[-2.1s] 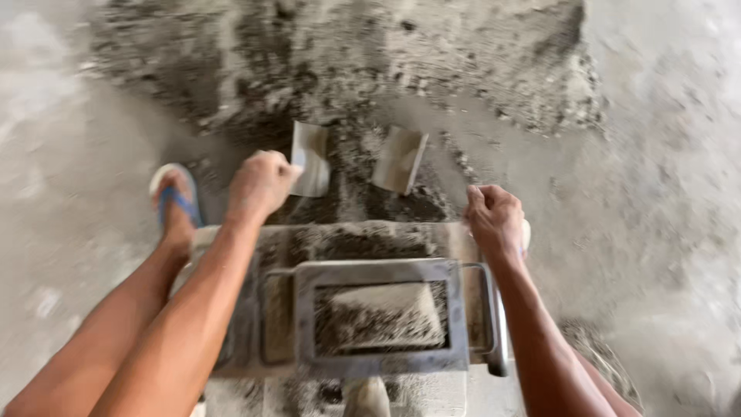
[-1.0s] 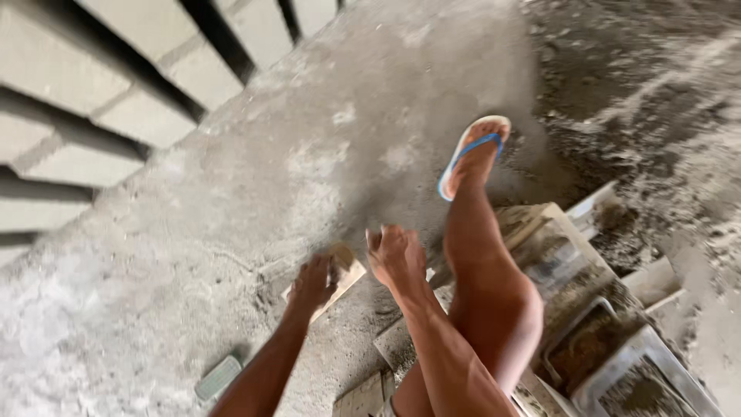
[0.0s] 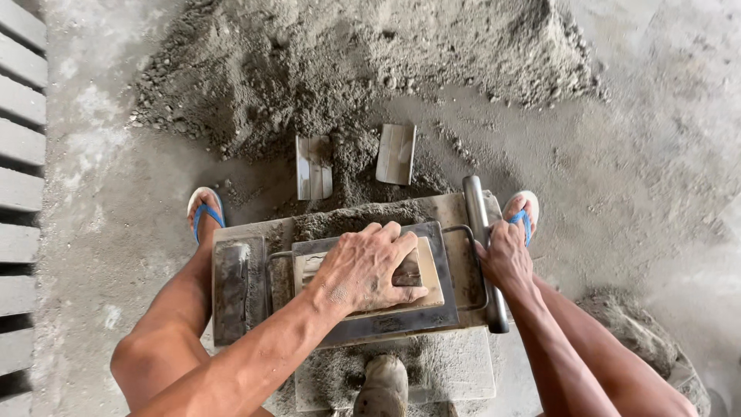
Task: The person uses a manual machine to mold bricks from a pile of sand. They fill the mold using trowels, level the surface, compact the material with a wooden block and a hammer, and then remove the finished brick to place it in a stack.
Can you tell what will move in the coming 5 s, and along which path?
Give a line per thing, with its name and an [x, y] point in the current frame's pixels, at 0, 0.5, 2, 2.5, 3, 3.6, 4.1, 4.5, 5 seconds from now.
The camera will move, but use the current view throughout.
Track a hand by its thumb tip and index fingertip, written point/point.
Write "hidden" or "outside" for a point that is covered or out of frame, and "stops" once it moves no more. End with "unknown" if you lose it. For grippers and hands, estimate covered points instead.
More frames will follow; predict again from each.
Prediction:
wooden tamping block: [373, 276] [384, 275] [342, 294] [344, 300] [343, 308] [363, 289] [289, 294] outside outside
steel pipe hammer: [484, 253] [505, 256] [396, 338] [399, 358] [407, 371] [461, 295] [465, 277] stops
left hand: [425, 303]/[403, 264] [429, 300]/[409, 267] [347, 330]/[330, 259] [346, 337]/[330, 260] [335, 338]/[324, 266] [394, 317]/[378, 257] [329, 300]/[312, 259] [107, 400]/[74, 373] outside/[143, 408]
right hand: [473, 250]/[494, 244] [495, 245]/[505, 251] [422, 327]/[418, 333] [379, 327]/[378, 346] [399, 342]/[397, 383] [487, 304]/[486, 316] [361, 296]/[335, 252] [87, 385]/[62, 368] outside

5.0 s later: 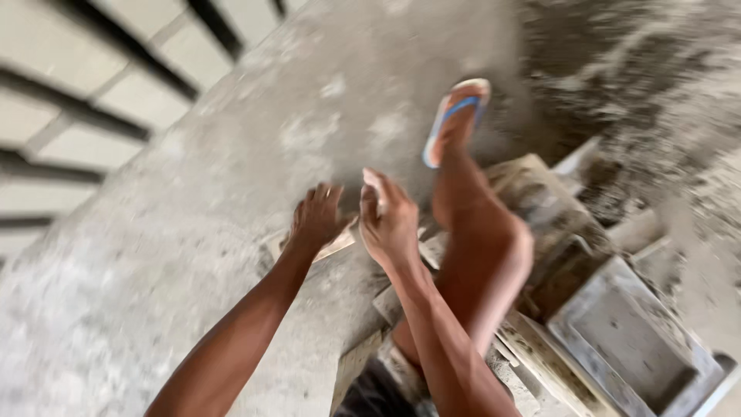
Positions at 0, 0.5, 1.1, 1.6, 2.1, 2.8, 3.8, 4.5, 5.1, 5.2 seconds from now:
flat rectangular metal trowel: hidden hidden hidden outside outside outside outside outside [639, 345] [647, 364]
left hand: [354, 229]/[346, 197] [670, 342]/[691, 311] outside/[734, 375] outside outside outside outside [660, 337]/[664, 303] [640, 292]/[652, 270] [644, 309]/[660, 288]
right hand: [379, 202]/[371, 183] [705, 407]/[728, 393] outside outside outside outside outside outside [638, 363]/[677, 368] [647, 379]/[689, 389]

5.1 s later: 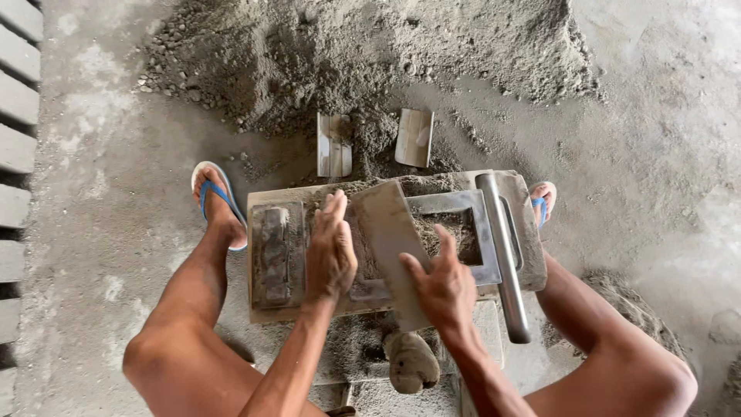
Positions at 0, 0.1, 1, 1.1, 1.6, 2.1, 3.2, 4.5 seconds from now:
flat rectangular metal trowel: [394, 253] [417, 253] [446, 198] [447, 218] [446, 228] [477, 238] [478, 216] [704, 267]
left hand: [341, 231]/[345, 204] [363, 234]/[365, 206] [376, 231]/[373, 203] [373, 229]/[371, 201] [320, 238]/[323, 203] [378, 243]/[376, 214] [368, 241]/[370, 211] [677, 248]/[671, 237]
right hand: [400, 266]/[431, 236] [423, 264]/[458, 237] [476, 204]/[474, 190] [479, 217]/[470, 200] [447, 248]/[460, 246] [491, 252]/[505, 237] [481, 241]/[497, 239] outside

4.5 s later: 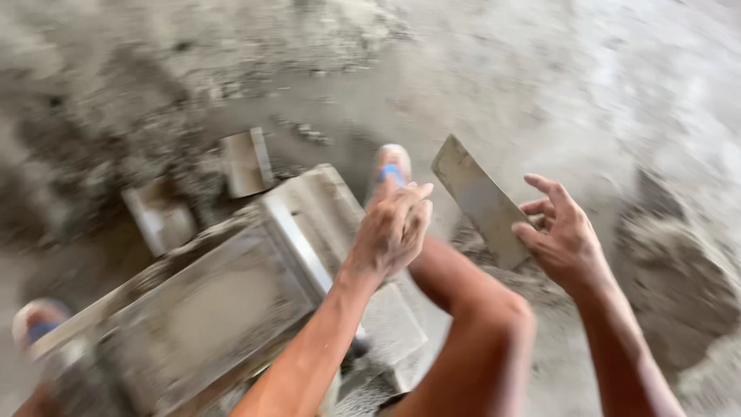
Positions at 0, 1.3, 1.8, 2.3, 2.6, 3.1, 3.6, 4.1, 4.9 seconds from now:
steel pipe hammer: [307, 264] [307, 264] [307, 264] [307, 264] [307, 264] [344, 270] [341, 271] [349, 283] [245, 365]
flat rectangular metal trowel: [483, 203] [528, 248] stops
dark metal press plate with grip: [75, 371] [75, 371] [75, 371] [75, 371] [103, 385] [190, 315] [245, 295] [243, 295] [237, 318]
left hand: [426, 213]/[431, 195] [235, 298]/[240, 308] [474, 267]/[470, 271] [104, 378]/[84, 382] [128, 364]/[94, 400] [202, 343]/[178, 319] [271, 314]/[245, 283] [273, 311]/[243, 261] [247, 356]/[188, 303]
right hand: [518, 232]/[526, 185] [319, 296]/[322, 288] [538, 254]/[529, 263] [191, 341]/[193, 347] [179, 357]/[189, 364] [350, 258]/[349, 271] [347, 260]/[354, 256] [355, 288]/[357, 282] [170, 355]/[197, 366]

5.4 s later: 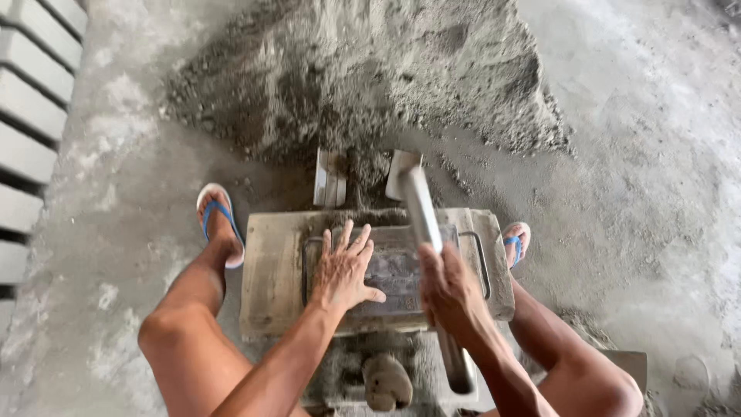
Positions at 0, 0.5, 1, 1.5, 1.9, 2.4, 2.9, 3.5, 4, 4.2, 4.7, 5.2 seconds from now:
steel pipe hammer: [437, 278] [425, 298] [429, 304] [429, 293] [420, 312] [427, 307] [504, 287] [490, 259] [493, 266] stops
metal brick mold with handles: [388, 272] [388, 272] [388, 272] [388, 272] [388, 272] [388, 272] [388, 272] [399, 269] [399, 332] [415, 408] [398, 372] [389, 359]
dark metal press plate with grip: [388, 272] [389, 270] [397, 266] [392, 270] [395, 267] [400, 270] [402, 265] [402, 265] [401, 331] [417, 405] stops
molded gray brick: hidden hidden hidden hidden hidden hidden hidden hidden hidden [416, 348] [400, 384] [400, 384]
left hand: [386, 308]/[372, 245] [388, 308]/[371, 244] [388, 307]/[372, 246] [386, 307]/[370, 246] [386, 308]/[370, 245] [384, 309]/[369, 247] [331, 237]/[315, 232] [321, 233]/[312, 247] [357, 257]/[338, 263] [332, 342]/[328, 368] [327, 361]/[330, 371] [337, 353]/[332, 374]
right hand: [427, 263]/[422, 270] [419, 280]/[415, 295] [421, 284]/[417, 300] [423, 285]/[416, 297] [419, 290]/[412, 304] [419, 292]/[417, 307] [496, 264]/[493, 286] [492, 249]/[499, 241] [501, 350]/[491, 349] [514, 366]/[502, 372] [475, 368]/[471, 374] [492, 361]/[480, 361]

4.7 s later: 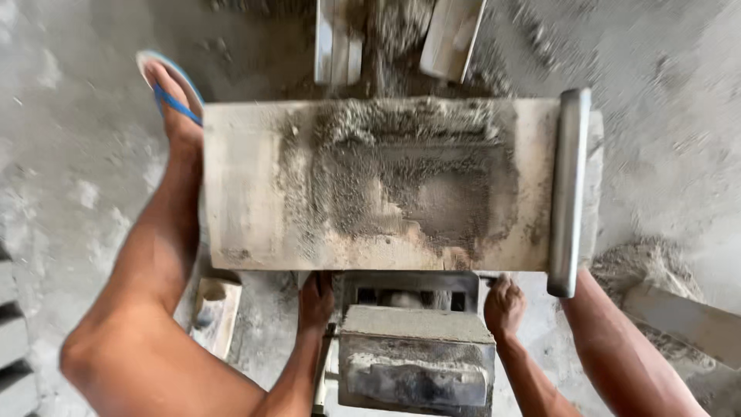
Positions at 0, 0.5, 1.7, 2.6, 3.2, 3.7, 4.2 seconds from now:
dark metal press plate with grip: [417, 376] [417, 376] [271, 199] [263, 161] [263, 161] hidden hidden
molded gray brick: [417, 327] [417, 327] [417, 327] [417, 335] [385, 215] hidden hidden
left hand: [325, 286]/[331, 295] [330, 293]/[326, 314] [285, 222]/[234, 212] [317, 316]/[348, 318] [48, 200]/[200, 180] unknown
right hand: [503, 295]/[496, 300] [534, 330]/[516, 320] [279, 196]/[246, 151] [507, 333]/[484, 352] [540, 144]/[480, 207] unknown

